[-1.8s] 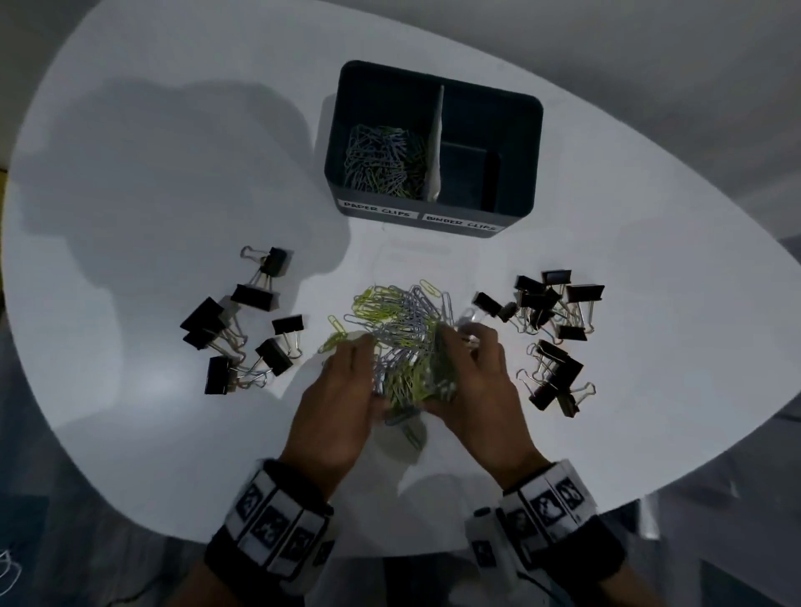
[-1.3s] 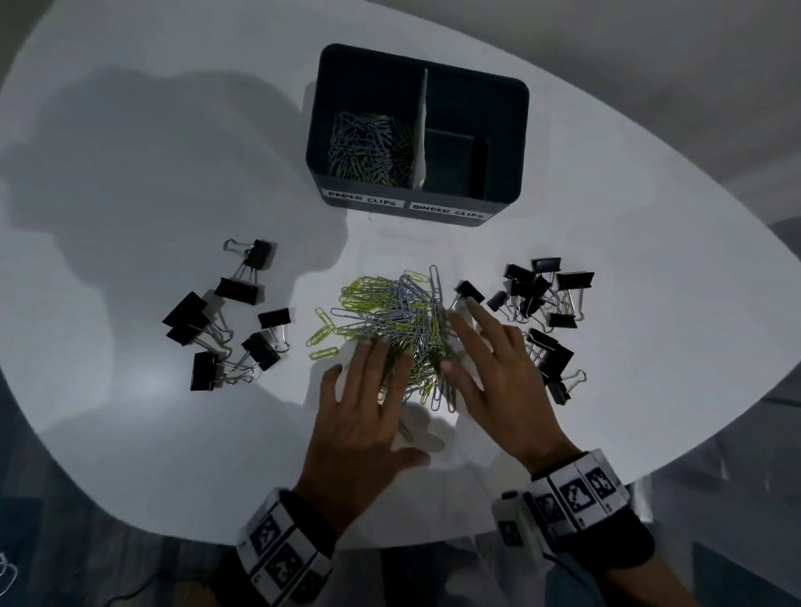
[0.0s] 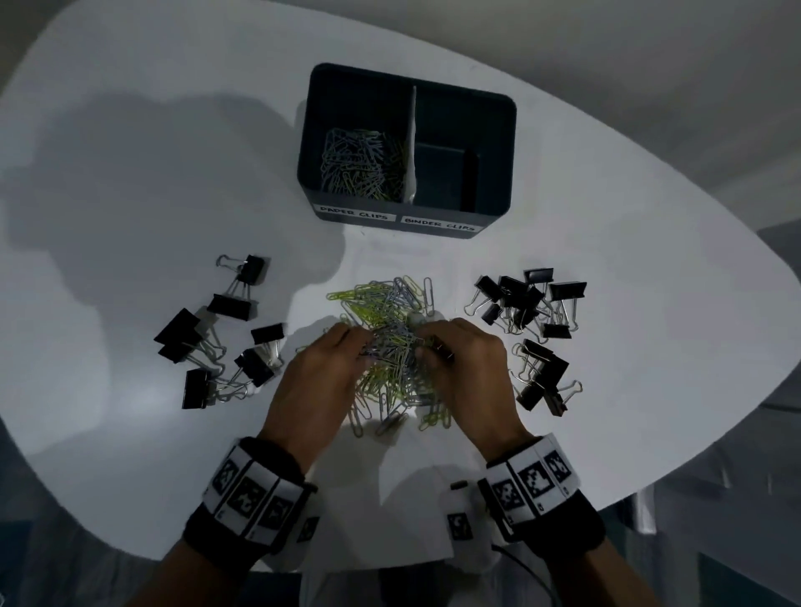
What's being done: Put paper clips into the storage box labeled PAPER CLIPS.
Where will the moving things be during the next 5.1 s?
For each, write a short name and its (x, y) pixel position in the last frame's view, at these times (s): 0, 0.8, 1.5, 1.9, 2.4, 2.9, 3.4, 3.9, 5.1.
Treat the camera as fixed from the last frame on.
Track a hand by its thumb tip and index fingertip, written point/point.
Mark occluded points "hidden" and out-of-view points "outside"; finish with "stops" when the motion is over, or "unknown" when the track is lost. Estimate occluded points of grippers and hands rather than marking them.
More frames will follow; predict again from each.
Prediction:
pile of yellow and silver paper clips: (392, 344) (379, 346) (395, 345) (392, 359) (391, 355) (381, 358) (381, 358) (378, 356) (389, 350)
left hand: (364, 362)/(372, 343) (369, 115)/(362, 105) (401, 370)/(376, 274) (378, 352)/(394, 312) (361, 305)/(367, 302) (362, 115)/(359, 95) (312, 319)/(316, 290) (382, 431)/(359, 385) (343, 354)/(360, 343)
right hand: (423, 353)/(414, 330) (396, 157)/(396, 131) (394, 363)/(421, 284) (408, 364)/(402, 306) (427, 322)/(423, 305) (419, 204)/(416, 185) (410, 209)/(417, 186) (420, 425)/(430, 366) (417, 339)/(405, 321)

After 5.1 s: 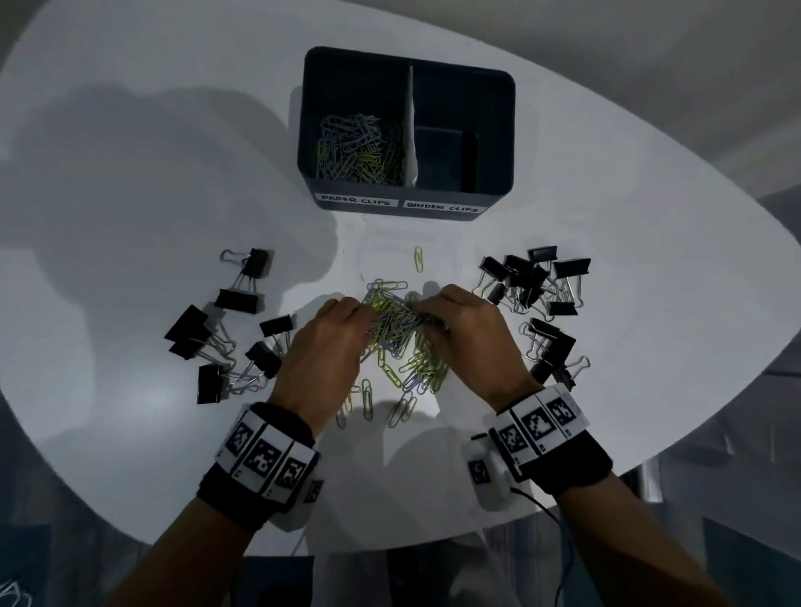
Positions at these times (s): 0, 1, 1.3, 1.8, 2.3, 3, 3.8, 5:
pile of yellow and silver paper clips: (398, 335) (381, 342) (381, 342) (396, 351) (388, 337) (393, 343) (389, 338) (399, 334)
left hand: (353, 342)/(368, 331) (333, 73)/(342, 64) (315, 209)/(325, 208) (385, 336)/(380, 302) (388, 387)/(371, 342) (368, 382)/(354, 322) (399, 401)/(360, 303) (352, 327)/(359, 334)
right hand: (425, 323)/(412, 307) (387, 90)/(386, 84) (407, 138)/(404, 126) (402, 310)/(397, 287) (410, 364)/(414, 317) (446, 374)/(449, 319) (417, 380)/(408, 295) (448, 330)/(432, 323)

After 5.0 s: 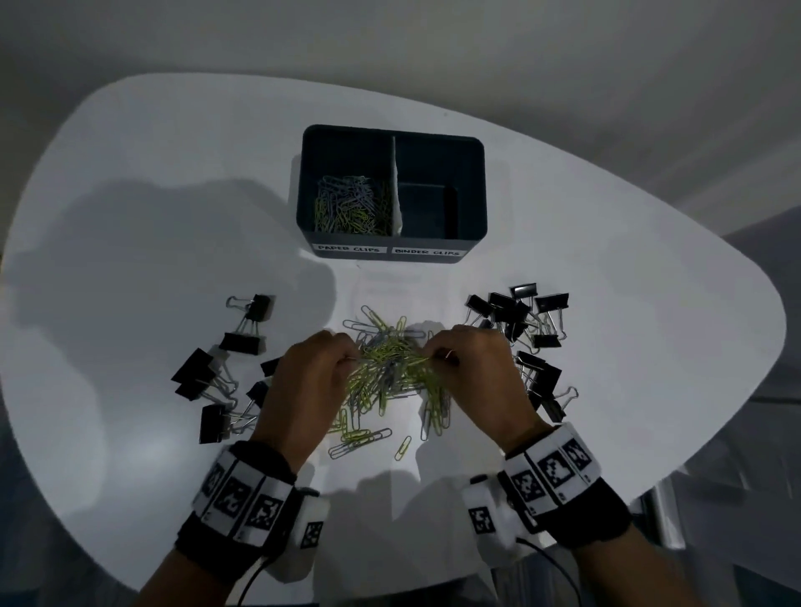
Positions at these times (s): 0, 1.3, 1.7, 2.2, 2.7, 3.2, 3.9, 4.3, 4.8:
left hand: (347, 364)/(352, 370) (347, 455)/(328, 415) (366, 416)/(352, 417) (380, 403)/(374, 336) (340, 340)/(340, 334) (352, 175)/(336, 150) (346, 356)/(323, 311) (368, 367)/(360, 332) (386, 401)/(361, 344)
right hand: (437, 364)/(422, 357) (449, 393)/(446, 367) (409, 402)/(410, 369) (407, 396)/(392, 337) (429, 346)/(430, 345) (406, 224)/(405, 223) (413, 386)/(430, 330) (387, 390)/(391, 329) (399, 399)/(419, 320)

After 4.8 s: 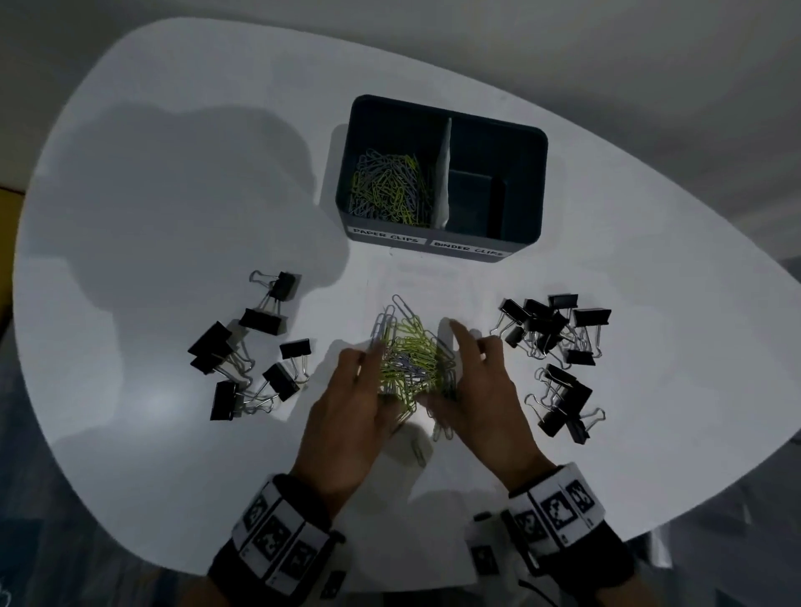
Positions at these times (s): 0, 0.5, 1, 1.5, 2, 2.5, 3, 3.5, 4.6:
pile of yellow and silver paper clips: (411, 360) (417, 368) (415, 365) (411, 370) (411, 370) (416, 373) (404, 369) (415, 362) (402, 384)
left hand: (405, 401)/(387, 338) (411, 408)/(398, 340) (389, 357)/(395, 347) (421, 164)/(415, 153) (346, 237)/(358, 231) (412, 365)/(412, 327) (426, 439)/(368, 344) (374, 388)/(395, 371) (356, 199)/(362, 197)
right hand: (419, 400)/(449, 320) (438, 399)/(416, 330) (451, 366)/(452, 353) (470, 250)/(479, 236) (428, 196)/(436, 199) (425, 397)/(427, 338) (414, 439)/(431, 321) (427, 381)/(421, 349) (411, 176)/(429, 132)

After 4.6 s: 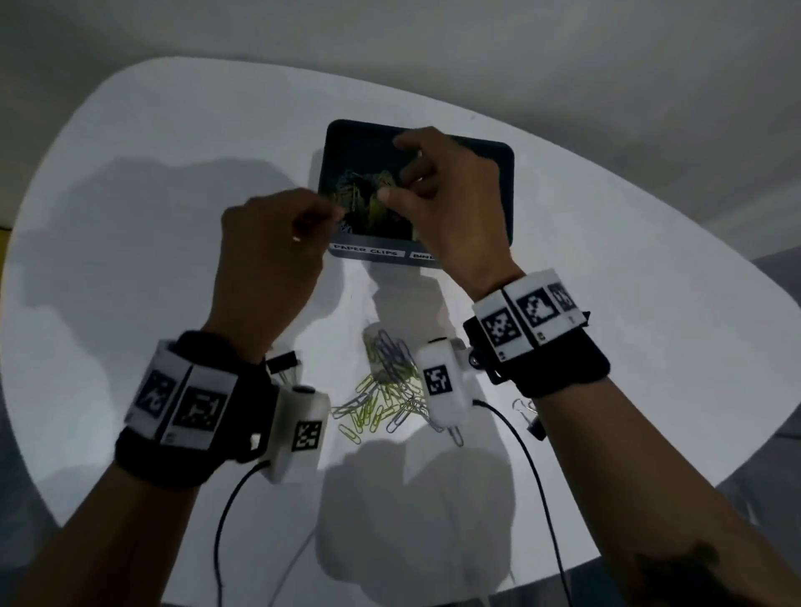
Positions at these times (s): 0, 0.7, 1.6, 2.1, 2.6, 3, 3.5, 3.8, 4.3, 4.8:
pile of yellow and silver paper clips: (386, 390) (397, 380) (399, 375) (398, 377) (398, 377) (398, 377) (399, 378) (403, 376) (401, 371) (406, 378)
left hand: (331, 213)/(338, 212) (377, 419)/(380, 400) (370, 378)/(375, 379) (376, 222)/(367, 223) (320, 203)/(326, 197) (358, 415)/(358, 359) (411, 437)/(361, 349) (390, 403)/(389, 366) (367, 372)/(372, 365) (379, 200)/(366, 186)
right hand: (383, 190)/(399, 149) (427, 416)/(416, 381) (421, 382)/(423, 372) (425, 302)/(432, 295) (374, 194)/(395, 178) (433, 408)/(426, 366) (408, 417)/(415, 333) (415, 400)/(405, 354) (438, 375)/(438, 373) (420, 240)/(422, 237)

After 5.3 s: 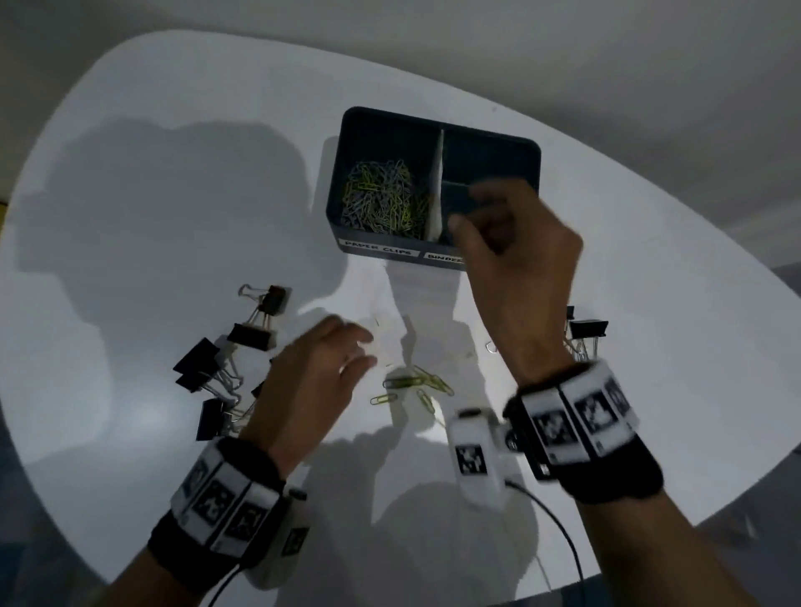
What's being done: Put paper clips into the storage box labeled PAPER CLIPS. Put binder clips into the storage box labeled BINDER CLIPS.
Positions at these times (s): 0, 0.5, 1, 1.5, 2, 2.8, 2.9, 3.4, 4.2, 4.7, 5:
pile of yellow and silver paper clips: (413, 386) (423, 383) (416, 383) (390, 379) (390, 379) (396, 371) (398, 377) (369, 368) hidden hidden hidden
black binder clip: (272, 299) (272, 299) (272, 299) (272, 299) (272, 299) (272, 299) (272, 299) (272, 299) (272, 299) (366, 301) (391, 311)
wide black binder clip: (249, 335) (249, 335) (249, 335) (249, 335) (249, 335) (249, 335) (249, 335) (249, 335) (246, 335) (351, 329) (372, 339)
bunch of black binder clips: (581, 329) (581, 329) (581, 329) (581, 329) (581, 329) (581, 329) (581, 329) (581, 329) (541, 334) (458, 340) (458, 358)
left hand: (374, 360)/(375, 347) (394, 401)/(396, 395) (386, 401)/(403, 388) (386, 361)/(382, 365) (368, 166)/(367, 150) (382, 396)/(380, 391) (380, 394)/(379, 395) (371, 377)/(365, 379) (281, 326)/(209, 295) (384, 347)/(362, 298) (320, 358)/(283, 310)
right hand: (462, 224)/(471, 201) (425, 408)/(432, 366) (431, 388)/(423, 385) (466, 376)/(468, 388) (422, 174)/(416, 160) (414, 391)/(404, 358) (414, 388)/(407, 355) (408, 400)/(406, 404) (510, 332)/(548, 289) (416, 351)/(440, 308) (495, 352)/(528, 312)

